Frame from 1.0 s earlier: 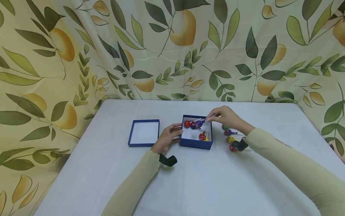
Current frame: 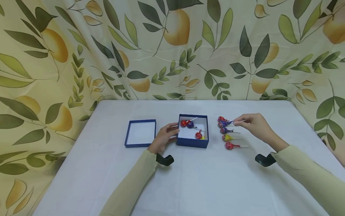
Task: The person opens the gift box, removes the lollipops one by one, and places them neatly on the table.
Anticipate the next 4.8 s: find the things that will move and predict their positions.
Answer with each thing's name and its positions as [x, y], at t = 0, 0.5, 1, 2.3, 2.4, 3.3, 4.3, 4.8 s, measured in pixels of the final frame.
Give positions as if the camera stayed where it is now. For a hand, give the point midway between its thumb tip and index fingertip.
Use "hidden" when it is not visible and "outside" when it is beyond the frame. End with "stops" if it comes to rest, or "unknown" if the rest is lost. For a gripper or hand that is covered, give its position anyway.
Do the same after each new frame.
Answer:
purple lollipop: [223, 124] [233, 141] [232, 150] [231, 154] stops
right hand: [239, 123] [248, 141] [248, 150] [247, 154] [247, 154] [254, 142] [243, 116] [224, 112]

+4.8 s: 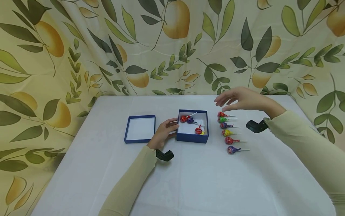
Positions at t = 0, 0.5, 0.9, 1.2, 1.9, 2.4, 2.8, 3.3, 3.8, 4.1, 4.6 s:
red lollipop: [184, 119] [184, 119] [184, 119] [184, 119] [182, 119] [182, 119] [183, 119] [184, 124] [183, 124] [183, 127] [182, 128]
right hand: [224, 108] [207, 110] [198, 113] [194, 116] [193, 119] [196, 117] [196, 118] [195, 122] [194, 126] [193, 127] [194, 130]

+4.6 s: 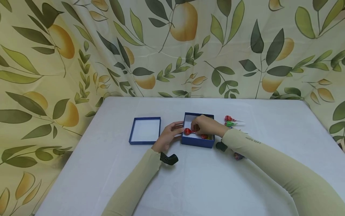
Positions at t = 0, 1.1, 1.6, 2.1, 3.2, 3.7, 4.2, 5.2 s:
red lollipop: [188, 131] [187, 134] [187, 134] [191, 137] [188, 136] [196, 124] [232, 117] [254, 129]
right hand: [199, 133] [195, 128] [195, 132] [199, 135] [199, 132] [209, 120] [247, 116] [269, 128]

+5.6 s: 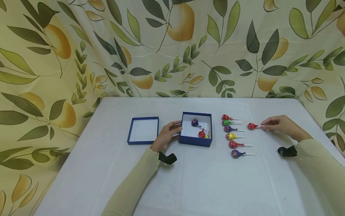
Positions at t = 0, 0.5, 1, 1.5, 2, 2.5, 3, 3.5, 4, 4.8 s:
purple lollipop: [195, 122] [195, 122] [195, 122] [195, 122] [195, 122] [195, 122] [195, 123] [191, 125] [190, 124] [188, 126]
right hand: [267, 127] [267, 124] [261, 113] [236, 105] [213, 116] [204, 121] [202, 122] [198, 124] [200, 124] [201, 127]

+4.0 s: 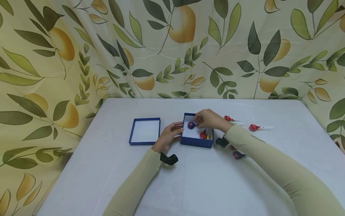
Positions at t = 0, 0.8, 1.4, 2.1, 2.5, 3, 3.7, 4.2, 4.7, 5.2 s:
purple lollipop: [191, 125] [190, 127] [188, 131] [189, 126] [196, 119] [215, 117] [251, 126] [259, 133] [257, 135] [256, 136]
right hand: [202, 125] [203, 128] [201, 128] [202, 124] [210, 118] [230, 117] [267, 127] [274, 133] [273, 135] [272, 137]

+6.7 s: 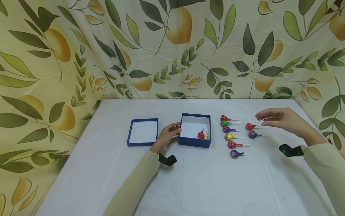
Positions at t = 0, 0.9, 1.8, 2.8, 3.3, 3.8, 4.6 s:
red lollipop: [201, 136] [201, 136] [201, 136] [197, 136] [197, 136] [193, 137] [192, 137]
right hand: [264, 120] [213, 115] [205, 121] [203, 135] [204, 133] [202, 133] [201, 134]

